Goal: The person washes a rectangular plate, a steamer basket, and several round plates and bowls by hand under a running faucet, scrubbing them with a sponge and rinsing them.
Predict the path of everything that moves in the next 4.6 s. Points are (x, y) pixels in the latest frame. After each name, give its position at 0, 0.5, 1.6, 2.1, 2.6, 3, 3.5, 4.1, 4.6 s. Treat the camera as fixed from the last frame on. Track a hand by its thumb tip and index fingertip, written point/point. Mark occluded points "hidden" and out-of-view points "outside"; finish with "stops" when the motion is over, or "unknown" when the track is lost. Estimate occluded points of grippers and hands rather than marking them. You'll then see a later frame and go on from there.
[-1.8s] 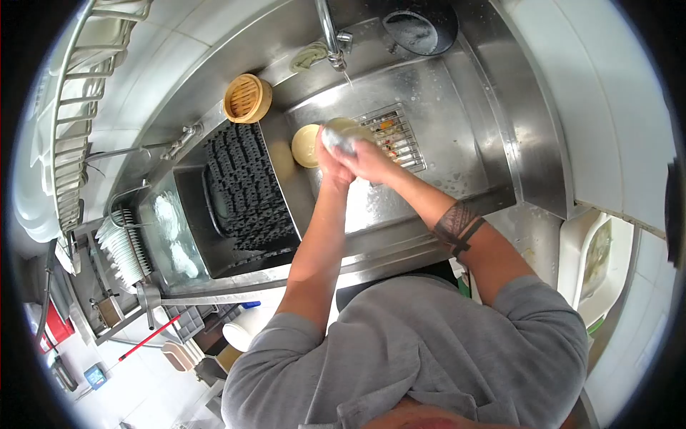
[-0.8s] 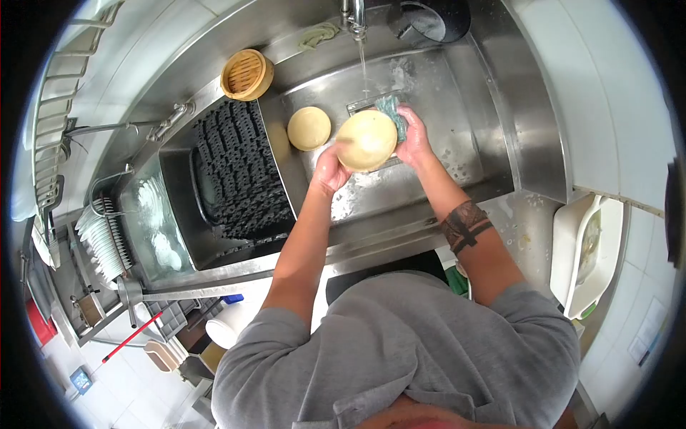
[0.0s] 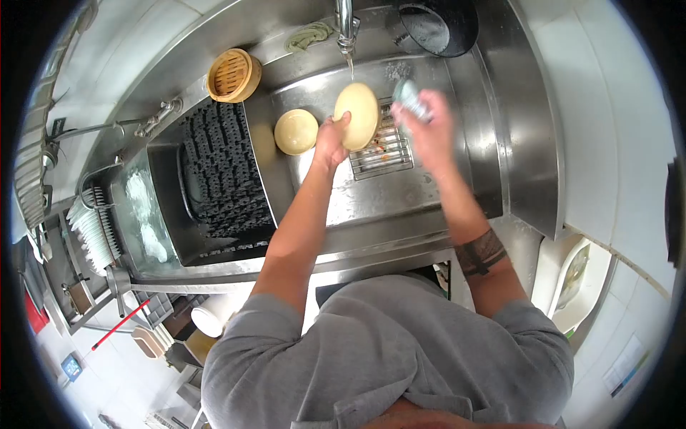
cream yellow bowl: (357, 116) (352, 94) (354, 84) (349, 108) (370, 110) (362, 101) (423, 183) (426, 266) (379, 198)
cream yellow bowl: (297, 132) (297, 132) (297, 132) (297, 132) (297, 132) (297, 132) (299, 127) (326, 150) (344, 118)
blue-green sponge: (412, 101) (428, 29) stops
left hand: (349, 110)/(351, 109) (337, 91)/(348, 86) (346, 72)/(342, 68) (323, 84)/(347, 75) (377, 78)/(385, 82) (360, 81)/(367, 73) (303, 134)/(311, 138) (319, 161)/(328, 153) (333, 135)/(338, 117)
right hand: (396, 105)/(410, 98) (349, 59)/(348, 38) (358, 75)/(355, 70) (339, 51)/(330, 61) (322, 64)/(320, 73) (379, 95)/(378, 76) (450, 193)/(447, 168) (452, 255)/(463, 237) (391, 188)/(392, 177)

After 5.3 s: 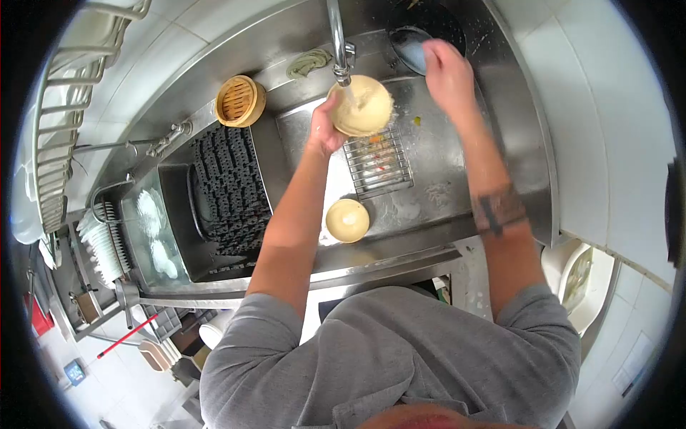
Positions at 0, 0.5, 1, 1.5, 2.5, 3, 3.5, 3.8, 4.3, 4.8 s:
cream yellow bowl: (360, 105) (368, 124) (366, 122) (366, 145) (357, 133) (353, 139) (339, 127) (357, 140) (366, 121) (353, 124)
blue-green sponge: (416, 55) (377, 97) (360, 140) (369, 109) (372, 113) (360, 122) (379, 132) (388, 108) (364, 92) (355, 145)
left hand: (338, 91)/(351, 86) (344, 103)/(368, 102) (335, 107)/(349, 108) (368, 148)/(379, 153) (332, 115)/(357, 107) (337, 116)/(366, 113) (323, 113)/(323, 120) (346, 136)/(346, 127) (319, 112)/(361, 97) (326, 114)/(347, 111)
right hand: (424, 56)/(420, 47) (376, 100)/(380, 90) (365, 140)/(364, 137) (368, 102)/(371, 104) (368, 109)/(369, 102) (347, 133)/(344, 120) (345, 144)/(361, 129) (367, 119)/(374, 104) (346, 105)/(356, 74) (353, 139)/(351, 137)

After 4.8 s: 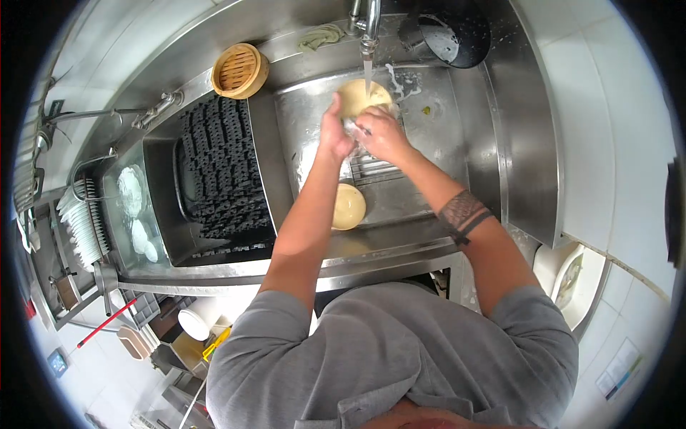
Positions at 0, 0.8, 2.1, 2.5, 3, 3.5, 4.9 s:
cream yellow bowl: (364, 104) (374, 121) (396, 117) (378, 124) (379, 167) (372, 165) (377, 86)
blue-green sponge: (359, 128) (381, 88) (413, 108) (395, 117) (432, 32) (363, 125) (434, 37)
left hand: (336, 90)/(358, 90) (368, 116)/(378, 116) (398, 123)/(401, 115) (369, 83)/(391, 97) (336, 134)/(371, 136) (372, 142)/(375, 128) (346, 72)/(365, 66)
right hand: (363, 120)/(361, 117) (393, 83)/(393, 86) (412, 83)/(396, 90) (383, 111)/(397, 110) (432, 38)/(429, 27) (368, 133)/(369, 113) (434, 37)/(458, 25)

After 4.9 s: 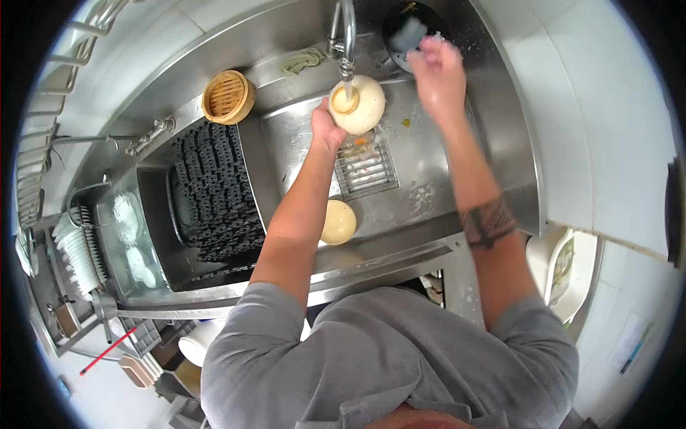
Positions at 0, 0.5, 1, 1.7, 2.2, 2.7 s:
cream yellow bowl: (337, 222) (337, 222) (337, 222) (335, 138) (312, 116) (333, 126)
cream yellow bowl: (357, 104) (331, 95) (357, 108) (302, 179) (316, 185) (341, 135)
left hand: (328, 93)/(345, 86) (315, 83)/(340, 83) (375, 99)/(376, 94) (284, 178)/(286, 162) (294, 178)/(303, 170) (324, 117)/(335, 112)
right hand: (405, 54)/(426, 40) (325, 106)/(325, 101) (360, 101)/(351, 113) (343, 118)/(345, 118) (333, 98)/(338, 98) (335, 102)/(345, 100)

